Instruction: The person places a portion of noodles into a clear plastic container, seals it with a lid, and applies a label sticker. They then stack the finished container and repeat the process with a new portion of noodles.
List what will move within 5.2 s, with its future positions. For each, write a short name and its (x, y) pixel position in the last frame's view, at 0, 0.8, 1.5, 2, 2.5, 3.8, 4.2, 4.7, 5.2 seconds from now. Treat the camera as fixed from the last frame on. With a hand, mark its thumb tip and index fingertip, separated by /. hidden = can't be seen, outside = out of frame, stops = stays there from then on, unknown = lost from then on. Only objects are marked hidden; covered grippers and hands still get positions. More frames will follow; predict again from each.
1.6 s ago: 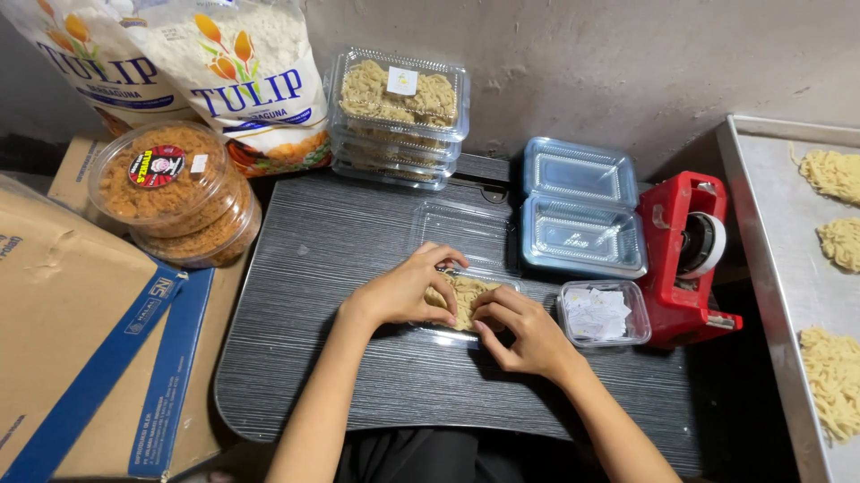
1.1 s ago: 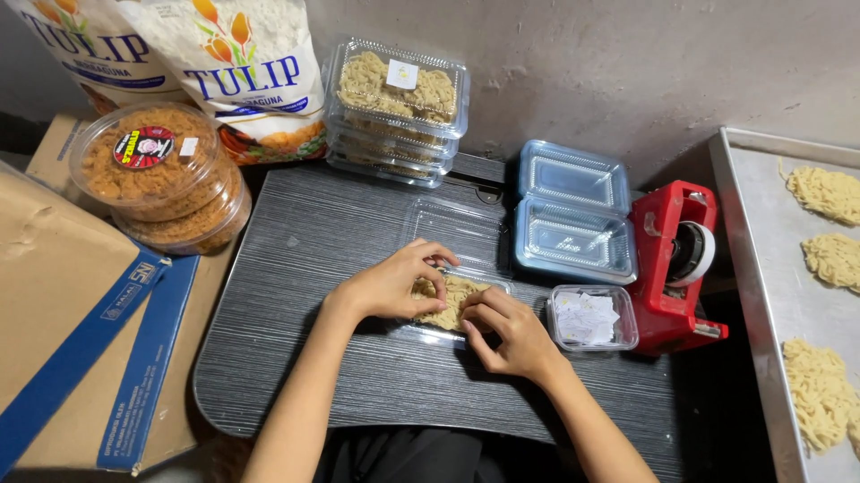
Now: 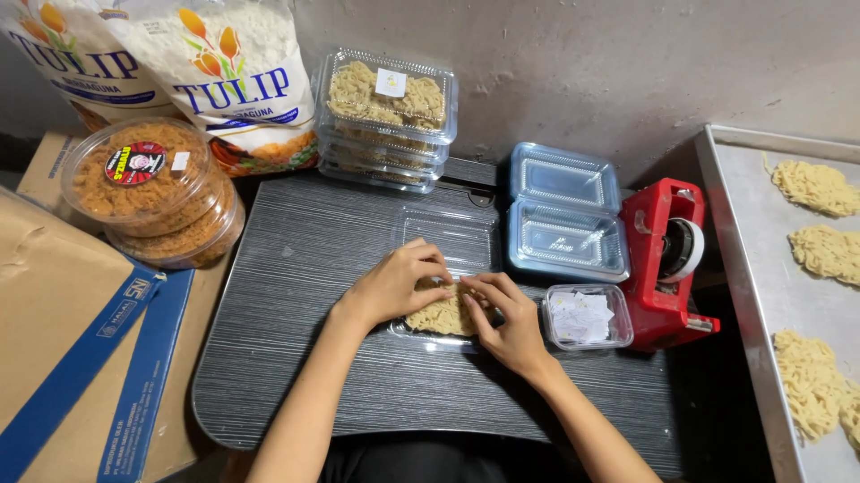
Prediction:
portion of yellow noodles: (446, 310) (451, 314) (452, 316) (452, 316) (453, 323) (457, 320) (465, 312) (460, 316) (457, 322)
left hand: (448, 298)/(444, 287) (452, 298)/(454, 290) (454, 297)/(446, 296) (452, 299)/(449, 295) (455, 295)/(464, 284) (445, 300)/(439, 298) (461, 337)/(453, 319) (462, 276)/(460, 280) (456, 271)/(455, 274)
right hand: (467, 297)/(461, 282) (471, 289)/(466, 288) (473, 294)/(459, 282) (466, 299)/(458, 280) (464, 300)/(464, 289) (481, 301)/(480, 306) (475, 337)/(473, 333) (463, 329)/(477, 287) (455, 328)/(464, 301)

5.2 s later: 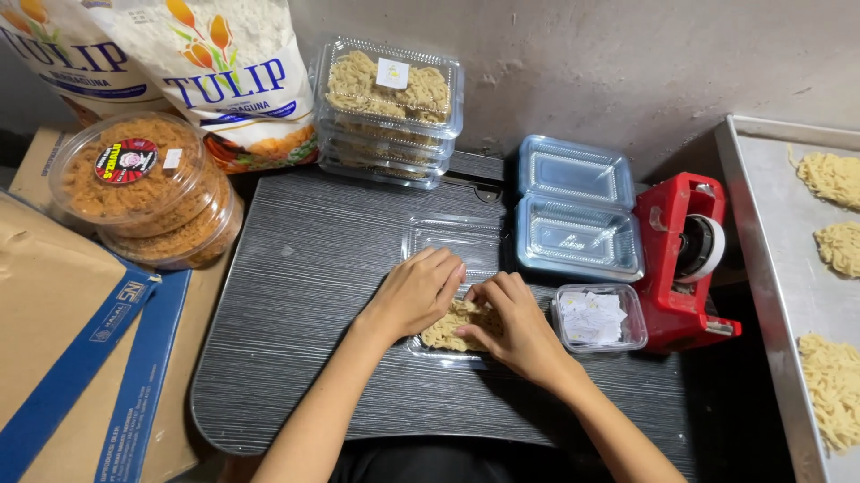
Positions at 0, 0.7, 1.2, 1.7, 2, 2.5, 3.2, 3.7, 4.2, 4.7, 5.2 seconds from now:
right hand: (460, 331)/(470, 303) (471, 312)/(468, 312) (459, 328)/(457, 315) (458, 332)/(456, 310) (459, 334)/(485, 288) (433, 393)/(449, 331) (428, 402)/(449, 348) (475, 353)/(473, 331) (476, 349)/(459, 326) (461, 347)/(458, 336) (461, 356)/(440, 325)

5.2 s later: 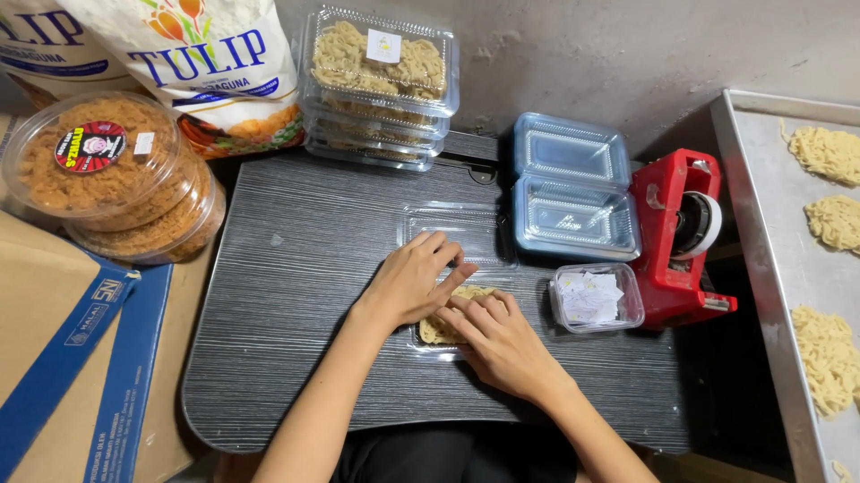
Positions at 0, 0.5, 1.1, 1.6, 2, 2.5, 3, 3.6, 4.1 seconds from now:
clear plastic clamshell container: (458, 280) (458, 282) (457, 283) (457, 279) (455, 279) (456, 281) (458, 279) (453, 276) (447, 299)
left hand: (474, 267)/(456, 267) (477, 268)/(455, 268) (476, 269)/(456, 268) (476, 269)/(456, 268) (480, 290)/(468, 270) (467, 298)/(467, 290) (468, 296)/(468, 293) (447, 230)/(427, 189) (358, 182)/(418, 205)
right hand: (462, 341)/(440, 311) (459, 348)/(449, 311) (480, 356)/(487, 327) (467, 350)/(488, 292) (465, 347)/(487, 298) (466, 345)/(482, 301) (469, 341)/(478, 319) (484, 342)/(478, 336) (480, 343)/(485, 332)

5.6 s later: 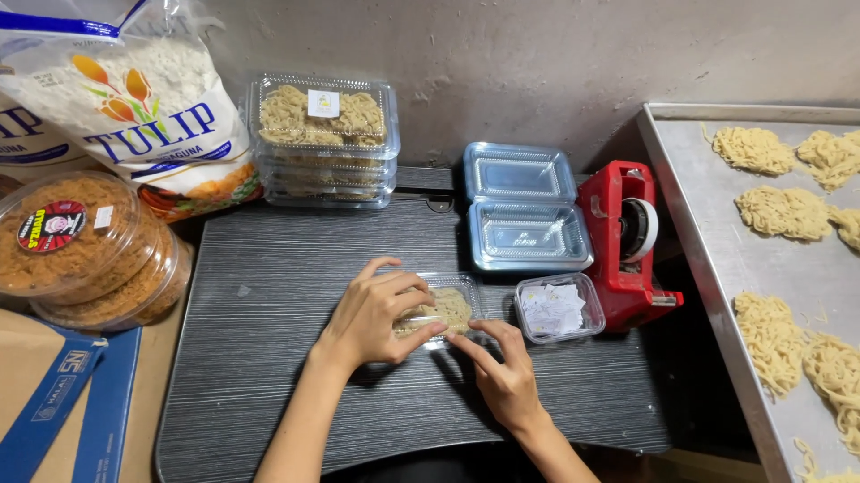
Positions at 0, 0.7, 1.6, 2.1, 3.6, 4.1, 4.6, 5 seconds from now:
left hand: (446, 327)/(434, 310) (448, 305)/(443, 297) (478, 320)/(471, 325) (481, 323)/(480, 318) stops
right hand: (477, 340)/(454, 335) (466, 345)/(460, 346) (660, 284)/(663, 292) (660, 287)/(660, 288) (675, 280)/(673, 268) (680, 286)/(719, 260) (675, 304)/(697, 304) (675, 311)/(697, 320)

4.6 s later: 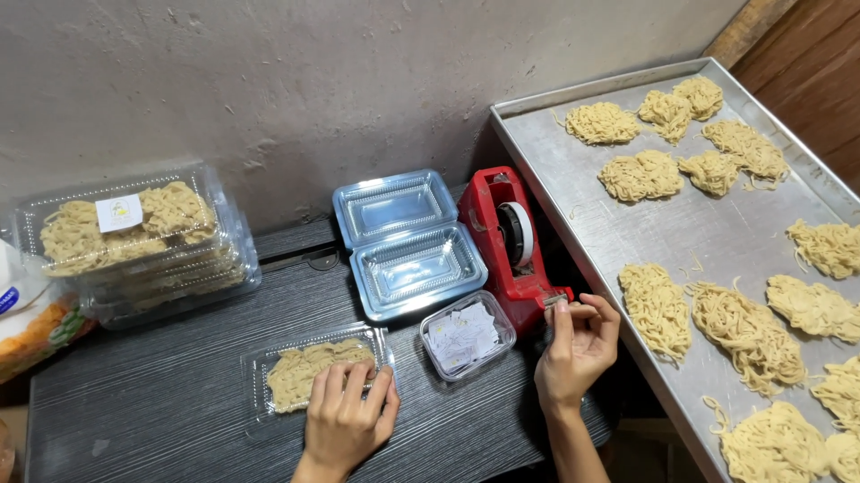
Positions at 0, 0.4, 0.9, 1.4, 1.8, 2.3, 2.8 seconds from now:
left hand: (389, 379)/(384, 371) (389, 381)/(384, 372) (390, 379)/(385, 371) (389, 379)/(384, 371) (388, 379)/(384, 370) (358, 383)/(354, 375) (321, 390)/(313, 342)
right hand: (564, 303)/(582, 298) (566, 310)/(587, 313) (555, 322)/(567, 314) (552, 316)/(549, 316) (557, 313)/(555, 312) (554, 354)/(550, 353) (403, 425)/(404, 429)

